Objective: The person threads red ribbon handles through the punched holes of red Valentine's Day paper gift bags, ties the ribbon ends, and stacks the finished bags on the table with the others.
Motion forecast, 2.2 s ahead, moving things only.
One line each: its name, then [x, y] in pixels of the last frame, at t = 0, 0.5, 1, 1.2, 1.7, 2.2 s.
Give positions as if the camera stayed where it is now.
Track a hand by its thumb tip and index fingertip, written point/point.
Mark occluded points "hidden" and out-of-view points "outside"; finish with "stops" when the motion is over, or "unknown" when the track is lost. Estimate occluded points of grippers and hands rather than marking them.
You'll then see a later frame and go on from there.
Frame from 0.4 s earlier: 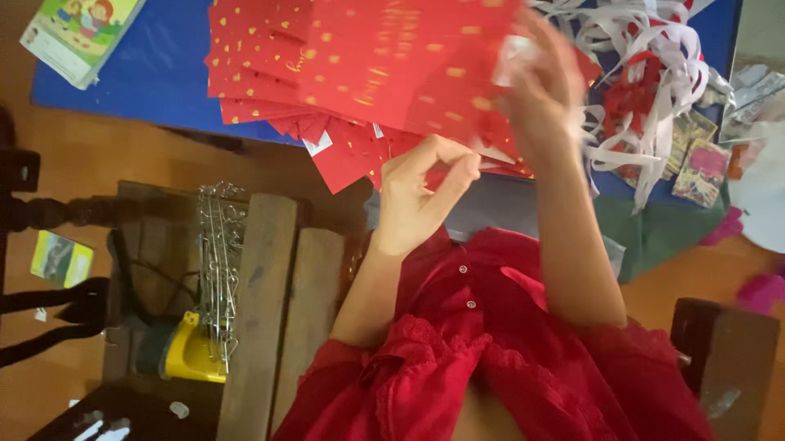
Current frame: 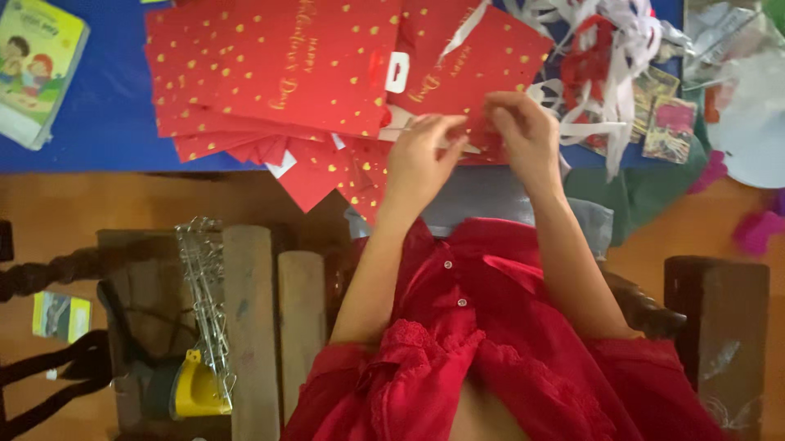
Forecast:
red Valentine's gift bag: [472, 74] [471, 67] [461, 57] [459, 81] [466, 94] [465, 98]
red ribbon handle: hidden hidden [576, 42] [572, 39] [584, 25] [596, 86]
left hand: [466, 138]/[461, 117] [497, 139]/[478, 95] [477, 119]/[460, 136] [478, 145]/[461, 167] [523, 151]/[506, 112] [510, 131]/[502, 128]
right hand: [499, 111]/[491, 100] [584, 92]/[586, 67] [561, 46]/[574, 43] [567, 46]/[574, 37] [578, 52]/[576, 45] [589, 103]/[584, 97]

